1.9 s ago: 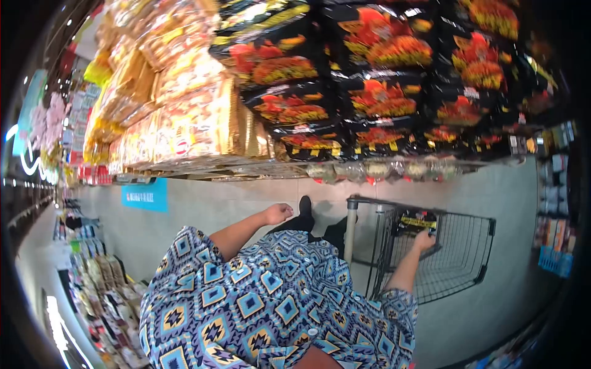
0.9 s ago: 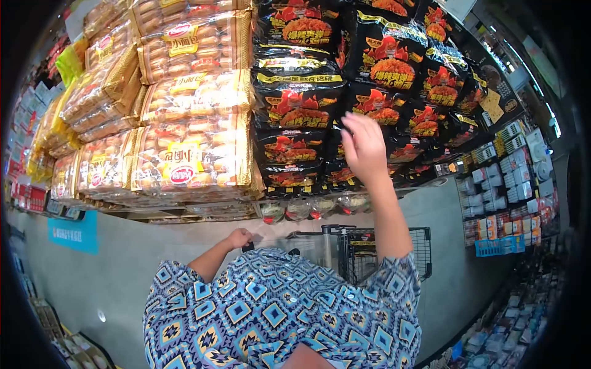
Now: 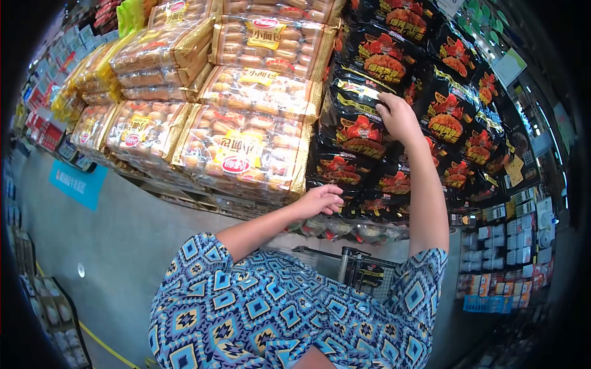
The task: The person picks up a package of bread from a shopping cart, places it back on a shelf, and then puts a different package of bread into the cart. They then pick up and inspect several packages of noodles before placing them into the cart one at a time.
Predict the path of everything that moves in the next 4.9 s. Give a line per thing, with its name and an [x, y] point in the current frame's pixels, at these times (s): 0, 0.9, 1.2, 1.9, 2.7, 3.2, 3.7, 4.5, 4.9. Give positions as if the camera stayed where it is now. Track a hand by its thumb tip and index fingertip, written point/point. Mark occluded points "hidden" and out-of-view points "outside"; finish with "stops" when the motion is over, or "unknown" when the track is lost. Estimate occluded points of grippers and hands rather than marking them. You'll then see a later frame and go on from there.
black noodle multipack: [360, 120] [360, 119] [359, 114] [390, 190] [385, 240] [404, 252] [410, 285] [367, 290] [377, 293]
left hand: [336, 197]/[341, 193] [328, 206]/[333, 204] [334, 207]/[340, 205] [344, 186]/[369, 196] [361, 221]/[375, 234] [355, 224]/[362, 238] [248, 248]/[249, 243] [285, 251]/[279, 251] [279, 251]/[273, 251]
right hand: [380, 103]/[381, 97] [384, 92]/[385, 91] [392, 82]/[393, 81] [437, 171]/[436, 167] [404, 240]/[404, 239] [425, 254]/[423, 255] [414, 290]/[411, 295] [362, 294]/[357, 299] [383, 280]/[388, 284]

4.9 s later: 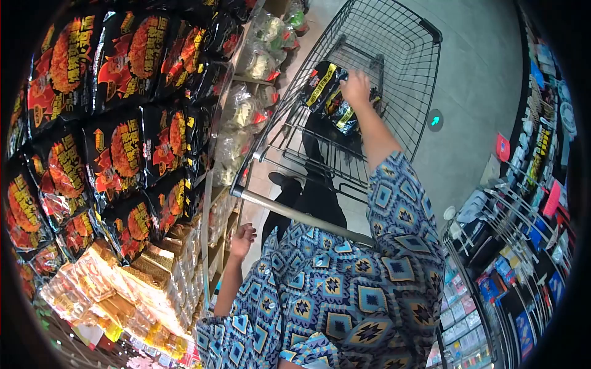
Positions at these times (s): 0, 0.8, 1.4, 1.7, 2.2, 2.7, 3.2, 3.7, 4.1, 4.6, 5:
black noodle multipack: [351, 112] [354, 107] [362, 119] stops
black noodle multipack: [25, 209] [25, 209] [25, 209] [25, 209] [25, 209] [25, 209] [23, 150] hidden [129, 318] [164, 300] [184, 289]
left hand: [250, 227]/[251, 225] [252, 232]/[254, 230] [247, 217]/[248, 216] [241, 217]/[244, 215] [247, 233]/[247, 232] [240, 227]/[244, 226] [229, 224]/[231, 217] [177, 247]/[174, 227] [148, 308]/[147, 263] [150, 281]/[167, 246] [154, 269]/[178, 234]
right hand: [343, 82]/[354, 75] [360, 107]/[366, 112] [320, 82]/[323, 74] [250, 139]/[250, 130] [236, 171]/[238, 162] unknown

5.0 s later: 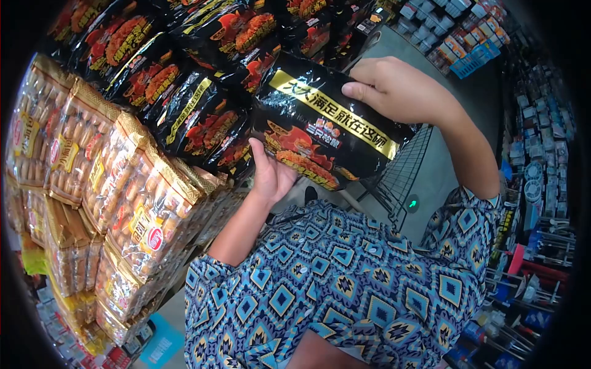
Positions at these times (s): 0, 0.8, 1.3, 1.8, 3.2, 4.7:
black noodle multipack: [328, 125] [403, 135] [406, 144] [379, 138] [362, 155] [362, 155]
left hand: [248, 139]/[295, 123] [318, 146]/[325, 137] [323, 182]/[324, 171] [339, 181]/[339, 175] [304, 186]/[307, 180] [260, 198]/[262, 190]
right hand: [348, 92]/[362, 89] [427, 125]/[430, 137] [413, 139]/[413, 146] [369, 136]/[371, 141] [317, 148]/[319, 144] [261, 81]/[263, 80]

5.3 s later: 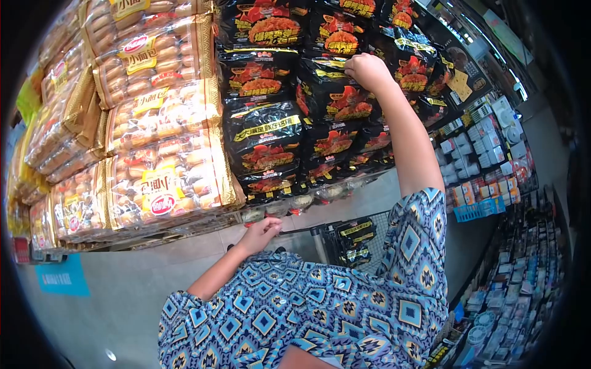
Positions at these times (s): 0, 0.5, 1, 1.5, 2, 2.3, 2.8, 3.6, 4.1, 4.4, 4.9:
black noodle multipack: [338, 92] [338, 92] [335, 88] [341, 75] [324, 188] [321, 197] [317, 202] [327, 233] [400, 233] [404, 241] [382, 249]
left hand: [278, 228]/[280, 223] [277, 226]/[279, 221] [275, 226]/[277, 220] [284, 221]/[287, 215] [289, 191]/[315, 192] [298, 188]/[322, 188] [293, 194]/[315, 192] [293, 212]/[310, 213] [322, 213]/[328, 219] [257, 236]/[253, 238] [260, 234]/[255, 238]
right hand: [348, 71]/[351, 71] [346, 64]/[345, 63] [347, 59]/[346, 57] [375, 49]/[374, 44] [360, 145]/[359, 139] [347, 167]/[345, 159] [341, 179]/[342, 175] [352, 224]/[358, 220] [401, 228]/[400, 232] [413, 244]/[410, 250] [387, 251]/[383, 256]

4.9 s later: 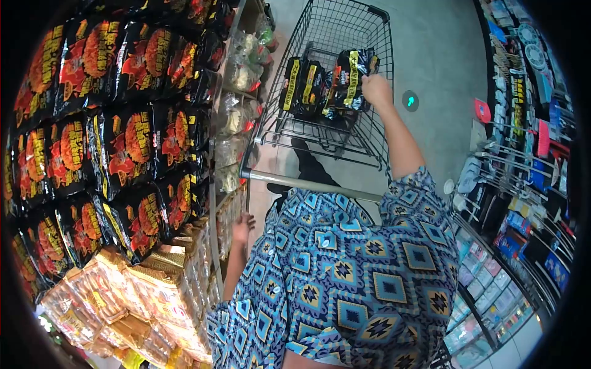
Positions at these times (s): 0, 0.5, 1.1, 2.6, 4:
black noodle multipack: [355, 80] [343, 84] [341, 84] [262, 171] [262, 171]
right hand: [363, 77]/[368, 84] [341, 98]/[350, 102] [337, 102]/[348, 103] [272, 119]/[269, 103] [88, 118]/[88, 113]

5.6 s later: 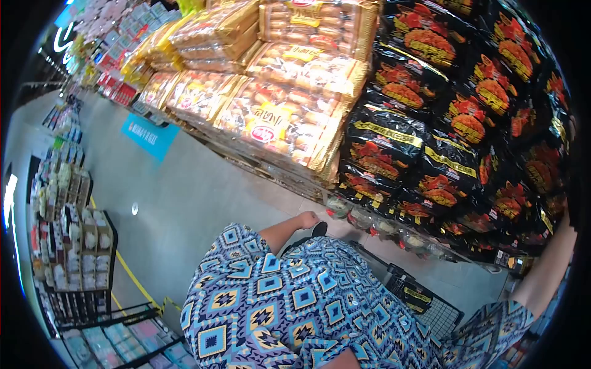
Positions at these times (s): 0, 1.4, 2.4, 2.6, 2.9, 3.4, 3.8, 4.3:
black noodle multipack: [545, 166] [390, 206] [381, 206] [379, 211] [371, 227] [366, 231] [383, 240] [441, 292]
left hand: [320, 220]/[315, 224] [386, 202]/[407, 204] [318, 197]/[339, 197] [311, 189]/[332, 188] [347, 189]/[367, 192] [400, 227]/[408, 239] [405, 235]/[409, 247] [418, 235]/[420, 251]

